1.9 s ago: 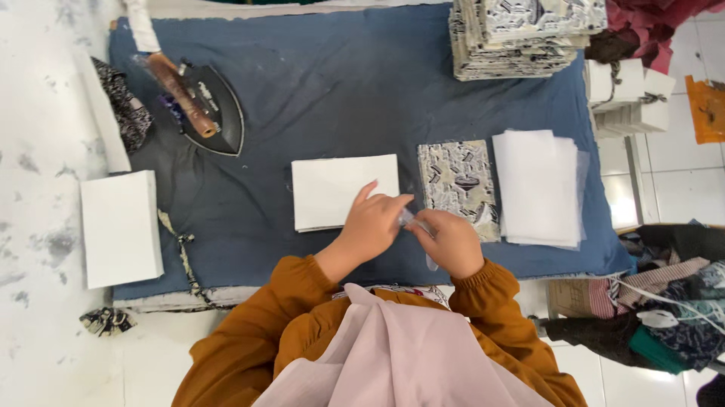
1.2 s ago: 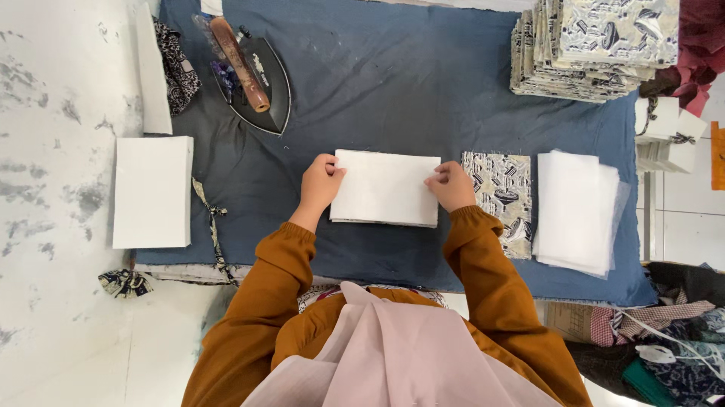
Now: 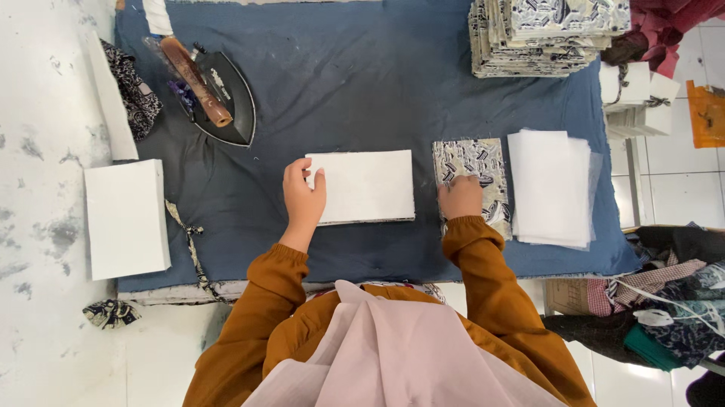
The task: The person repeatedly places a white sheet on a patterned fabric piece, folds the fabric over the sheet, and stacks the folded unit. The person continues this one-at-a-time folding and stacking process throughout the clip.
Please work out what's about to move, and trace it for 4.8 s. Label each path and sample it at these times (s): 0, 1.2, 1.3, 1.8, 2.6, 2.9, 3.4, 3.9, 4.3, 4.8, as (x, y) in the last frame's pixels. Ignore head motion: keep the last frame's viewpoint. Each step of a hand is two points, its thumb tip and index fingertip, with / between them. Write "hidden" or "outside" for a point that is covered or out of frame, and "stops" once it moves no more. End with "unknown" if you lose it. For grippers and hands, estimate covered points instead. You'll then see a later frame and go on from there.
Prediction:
patterned fabric piece: (476, 181) (442, 223) (450, 220) (373, 207) (361, 186) (362, 185) (363, 180) (361, 186) stops
left hand: (322, 173)/(311, 161) (429, 210)/(417, 201) (426, 208)/(427, 199) (334, 200)/(336, 193) (318, 182)/(303, 172) (316, 184)/(301, 172) (317, 191)/(298, 172) (356, 186)/(345, 158) (352, 189)/(333, 158) (182, 230)/(128, 228)
right hand: (445, 187)/(453, 188) (409, 252)/(415, 246) (420, 247)/(431, 236) (428, 207)/(430, 199) (402, 183)/(418, 180) (403, 189)/(417, 184) (406, 200)/(422, 188) (373, 187)/(375, 157) (363, 196)/(362, 167) (365, 200)/(364, 170)

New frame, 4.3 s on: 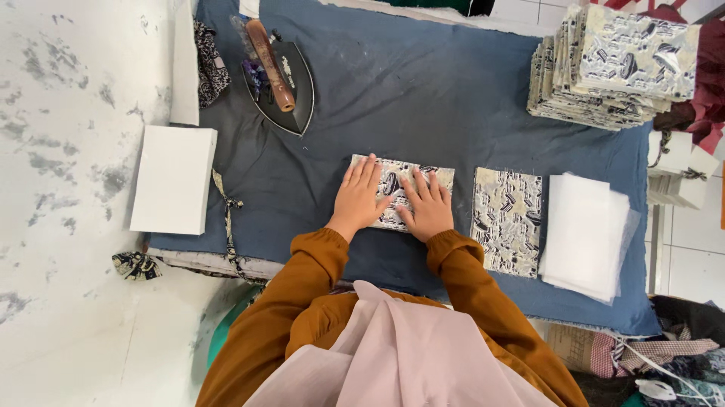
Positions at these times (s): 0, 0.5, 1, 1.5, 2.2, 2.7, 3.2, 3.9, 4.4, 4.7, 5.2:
stiff white sheet: (172, 180) (172, 180) (160, 179) (331, 157) (400, 194) (405, 194) stops
translucent interfacing sheet: (583, 235) (583, 235) (583, 235) (583, 235) (583, 235) (583, 235) (597, 225) (593, 237) (624, 243) outside (498, 239)
left hand: (389, 195)/(378, 161) (215, 198)/(165, 185) (173, 214)/(164, 196) (282, 206)/(292, 183) (356, 186)/(347, 165) (357, 189)/(341, 166) (355, 189)/(339, 168) (545, 251)/(571, 239) (547, 248)/(565, 227) (580, 251)/(574, 235) (468, 240)/(466, 224)
right hand: (399, 204)/(404, 176) (400, 209)/(406, 180) (398, 209)/(405, 178) (436, 186)/(425, 165) (440, 202)/(452, 197) (457, 200)/(472, 195) (564, 220)/(565, 223) (582, 235)/(575, 239) (636, 257)/(639, 267) outside (443, 265)/(453, 249)

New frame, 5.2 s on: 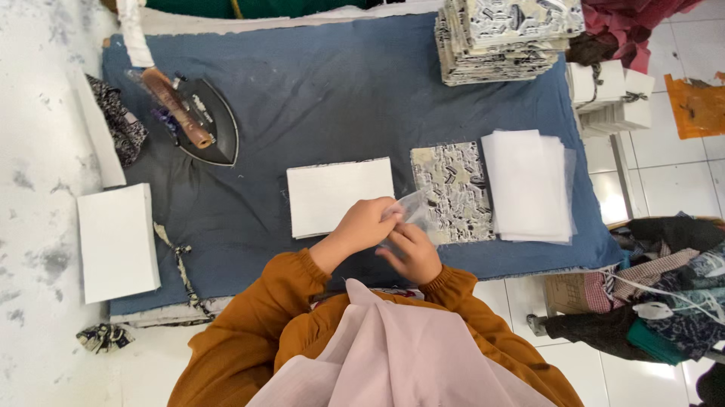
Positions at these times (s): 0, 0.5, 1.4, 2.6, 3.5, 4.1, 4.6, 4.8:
translucent interfacing sheet: (412, 213) (333, 235) (334, 200) (330, 197) (330, 197) (330, 197) hidden hidden
patterned fabric piece: (452, 191) (452, 191) (452, 191) (448, 183) (419, 230) (362, 251) (328, 201) (329, 198)
left hand: (400, 222)/(398, 208) (303, 218)/(302, 215) (300, 198)/(283, 191) (305, 195)/(295, 187) (411, 220)/(394, 220) (327, 247)/(323, 238) (291, 194)/(285, 197) (289, 193)/(285, 198)
right hand: (387, 252)/(389, 234) (385, 224)/(389, 208) (383, 188)/(402, 176) (430, 192)/(437, 196) (383, 259)/(387, 246) (416, 246)/(420, 233) (376, 184)/(387, 179) (378, 186)/(390, 180)

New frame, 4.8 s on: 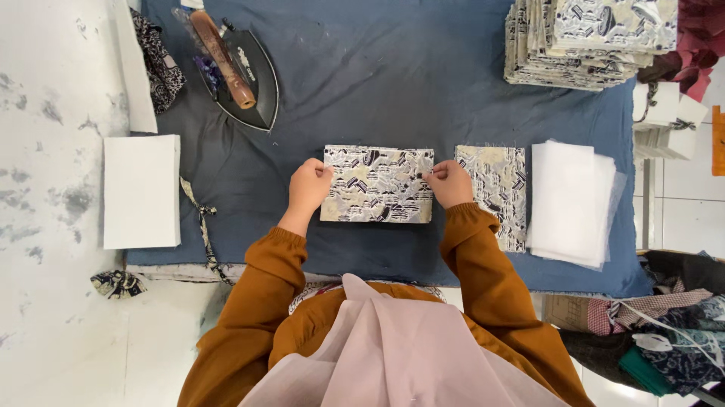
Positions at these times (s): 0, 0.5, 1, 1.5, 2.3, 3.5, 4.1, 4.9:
patterned fabric piece: (378, 183) (379, 182) (379, 180) (376, 178) (377, 180) (402, 28) stops
stack of layered fabric and white sheets: (378, 187) (378, 187) (378, 187) (376, 182) (377, 184) (402, 31) stops
stiff white sheet: (141, 192) (141, 192) (141, 192) (141, 192) (141, 192) (141, 192) (144, 170) (80, 145)
left hand: (332, 169)/(325, 173) (335, 177)/(317, 163) (336, 179)/(316, 164) (335, 183)/(317, 174) (333, 187)/(328, 185) (349, 38)/(325, 14) (186, 190)/(157, 176) (124, 197)/(106, 172)
right hand: (425, 177)/(437, 172) (422, 190)/(442, 177) (422, 196)/(443, 180) (422, 192)/(443, 184) (418, 198)/(431, 196) (443, 49)/(468, 42) (466, 199)/(476, 188) (470, 201)/(477, 193)

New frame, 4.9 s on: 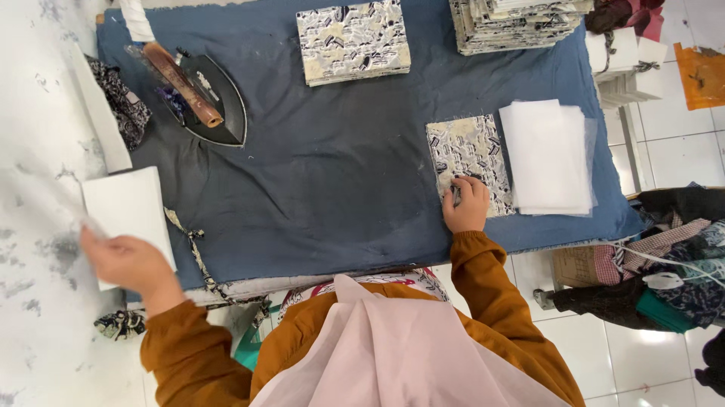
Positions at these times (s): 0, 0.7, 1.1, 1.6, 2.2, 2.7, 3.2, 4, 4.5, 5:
stiff white sheet: (54, 203) (345, 165) (346, 168) (346, 168) (346, 168) (346, 168) (346, 168) (343, 165) (347, 176) (350, 181)
translucent interfacing sheet: (546, 157) (546, 157) (543, 144) (545, 160) (696, 220) (471, 212) (355, 190) (340, 164) (344, 175) (349, 181)
left hand: (106, 246)/(84, 225) (333, 203)/(345, 186) (332, 204)/(344, 184) (463, 193)/(477, 171) (517, 192)/(527, 165) (456, 212)/(478, 185) (320, 176)/(318, 174) (301, 157)/(282, 149) (304, 193)/(298, 192) (309, 200)/(299, 197)
right hand: (449, 193)/(455, 184) (503, 169)/(523, 159) (525, 159)/(533, 155) (520, 168)/(526, 170) outside (455, 213)/(461, 206) (391, 170)/(393, 162) (382, 148)/(400, 134) (400, 186)/(413, 176) (406, 190)/(413, 181)

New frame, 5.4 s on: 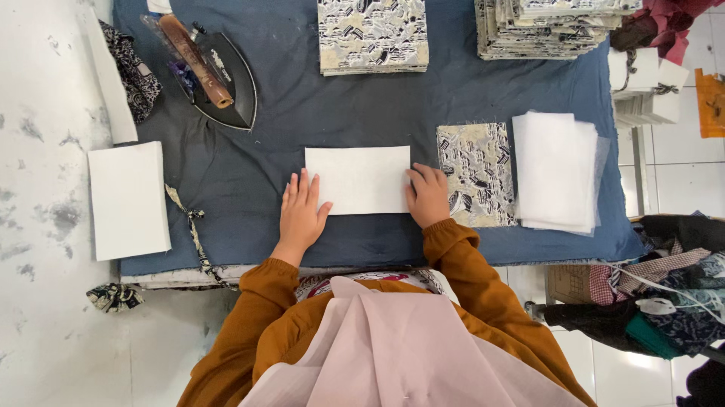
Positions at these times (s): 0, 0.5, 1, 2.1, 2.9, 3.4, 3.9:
patterned fabric piece: (477, 173) (475, 160) (469, 170) (409, 220) (382, 211) (393, 232) (402, 213)
left hand: (329, 202)/(315, 175) (321, 203)/(307, 179) (316, 199)/(306, 178) (391, 195)/(386, 195) (367, 219)/(357, 218) (391, 258)/(352, 258) (378, 200)/(376, 189)
right hand: (408, 186)/(409, 170) (462, 169)/(463, 173) (467, 170)/(469, 173) (429, 210)/(429, 197) (432, 202)/(436, 197) (446, 201)/(444, 207) (442, 199)/(441, 193)

